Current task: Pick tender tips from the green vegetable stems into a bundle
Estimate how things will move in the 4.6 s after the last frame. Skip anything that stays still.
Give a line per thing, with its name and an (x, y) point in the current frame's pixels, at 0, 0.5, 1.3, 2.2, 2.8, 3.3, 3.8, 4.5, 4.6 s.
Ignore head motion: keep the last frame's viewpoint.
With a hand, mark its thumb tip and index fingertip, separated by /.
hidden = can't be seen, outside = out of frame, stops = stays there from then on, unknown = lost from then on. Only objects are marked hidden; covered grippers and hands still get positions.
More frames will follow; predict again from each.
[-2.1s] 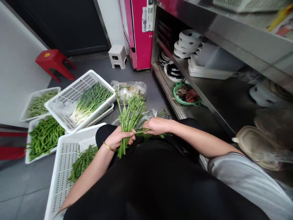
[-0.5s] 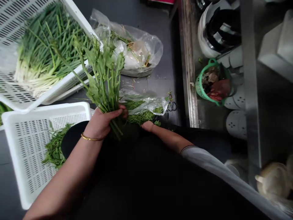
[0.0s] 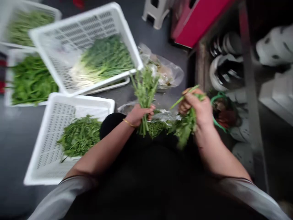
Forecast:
bunch of green vegetable stems: (145, 99) (134, 106) (195, 147) (185, 153) (189, 151) (184, 143) (173, 140) (182, 147) (183, 148)
left hand: (155, 110)/(155, 108) (145, 120)/(147, 115) (191, 184)/(196, 176) (190, 174)/(190, 159) (190, 186)/(183, 174) (183, 184)/(175, 164) (176, 174)/(170, 161) (181, 180)/(177, 163) (182, 181)/(177, 166)
right hand: (177, 97)/(176, 99) (143, 118)/(141, 101) (220, 193)/(206, 178) (256, 178)/(227, 161) unknown

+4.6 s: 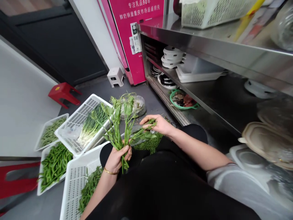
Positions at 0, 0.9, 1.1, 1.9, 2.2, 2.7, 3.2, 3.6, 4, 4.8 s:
bunch of green vegetable stems: (122, 131) (123, 133) (127, 134) (124, 135) (125, 134) (127, 136) (125, 135) (128, 138) stops
left hand: (130, 146)/(131, 143) (133, 149)/(133, 146) (137, 149)/(136, 148) (134, 147)/(135, 141) (131, 150)/(133, 149) (133, 151)/(133, 152) (132, 150)/(132, 146) (132, 154)/(132, 151) (132, 153)/(131, 150) (134, 148)/(134, 145)
right hand: (142, 127)/(141, 124) (155, 139)/(152, 133) (138, 128)/(140, 128) (158, 103)/(159, 106) (203, 82)/(200, 85) (140, 126)/(144, 127) (143, 127)/(146, 128) (151, 129)/(152, 131) (164, 109)/(162, 110) (169, 130)/(168, 127)

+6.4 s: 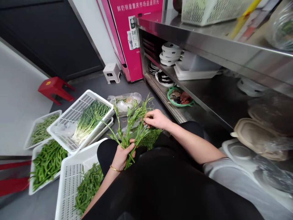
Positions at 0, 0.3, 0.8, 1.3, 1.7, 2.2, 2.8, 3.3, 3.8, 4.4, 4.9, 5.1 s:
left hand: (135, 144)/(135, 141) (136, 144)/(136, 140) (130, 144)/(130, 141) (135, 142)/(134, 139) (132, 140)/(135, 138) (131, 140)/(132, 140) (134, 142)/(134, 143) (129, 140)/(132, 143) (131, 143)/(133, 146) (132, 141)/(134, 145) stops
right hand: (144, 120)/(145, 125) (148, 116)/(148, 118) (180, 112)/(178, 114) (135, 128)/(136, 128) (137, 125)/(140, 126) (140, 124)/(140, 125) (144, 124)/(148, 126) (182, 111)/(182, 111) (150, 119)/(148, 120) (154, 121)/(154, 121) (163, 107)/(160, 110) (163, 123)/(162, 126)

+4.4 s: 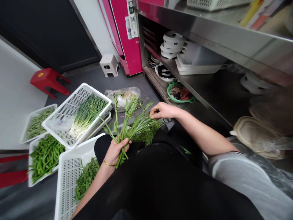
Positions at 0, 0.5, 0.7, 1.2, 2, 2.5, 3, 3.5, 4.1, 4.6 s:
left hand: (129, 139)/(131, 142) (131, 139)/(132, 144) (130, 139)/(131, 142) (131, 139)/(135, 134) (129, 137)/(137, 135) (130, 137)/(138, 141) (129, 136)/(138, 134) (130, 137)/(138, 135) (128, 137)/(136, 135) (132, 140)/(137, 141)
right hand: (153, 118)/(152, 118) (162, 104)/(159, 107) (162, 121)/(160, 124) (135, 124)/(136, 125) (133, 122)/(137, 125) (129, 137)/(132, 135) (136, 121)/(138, 121) (138, 120)/(138, 120) (165, 94)/(164, 96) (145, 105)/(143, 104)

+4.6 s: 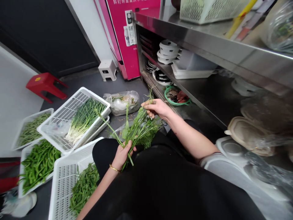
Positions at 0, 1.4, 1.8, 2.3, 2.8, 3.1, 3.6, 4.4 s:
bunch of green vegetable stems: (132, 132) (120, 127) (120, 123) (121, 128) (118, 130) (121, 132) stops
small bundle of leafy green tips: hidden hidden hidden hidden hidden (155, 142) (162, 133) (162, 138)
left hand: (132, 141)/(137, 143) (129, 136)/(128, 133) (129, 133)/(129, 130) (130, 137)/(130, 132) (127, 139)/(126, 135) (131, 140)/(131, 136) (132, 140)/(132, 136) (129, 144)/(130, 140)
right hand: (144, 107)/(142, 106) (137, 126)/(139, 128) (144, 127)/(145, 129) (142, 124)/(144, 124) (147, 116)/(146, 117) (138, 139)/(141, 140) (149, 120)/(149, 122) (143, 133)/(145, 135)

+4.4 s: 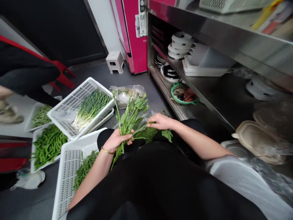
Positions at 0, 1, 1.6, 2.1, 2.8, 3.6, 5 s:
bunch of green vegetable stems: (126, 123) (130, 123) (129, 125) (131, 124) (125, 120) (149, 112) (127, 120)
small bundle of leafy green tips: (166, 133) (170, 115) (165, 117) (161, 119) (177, 117) (165, 120) (164, 103)
left hand: (133, 135)/(133, 132) (135, 135)/(136, 132) (134, 135)/(134, 135) (140, 134)/(138, 134) (134, 131)/(132, 129) (153, 127)/(153, 123) (133, 127)/(136, 125)
right hand: (147, 126)/(148, 128) (149, 116)/(148, 115) (152, 125)/(155, 126) (143, 128)/(144, 128) (172, 99)/(173, 106) (166, 97)/(165, 105) (149, 113)/(145, 111)

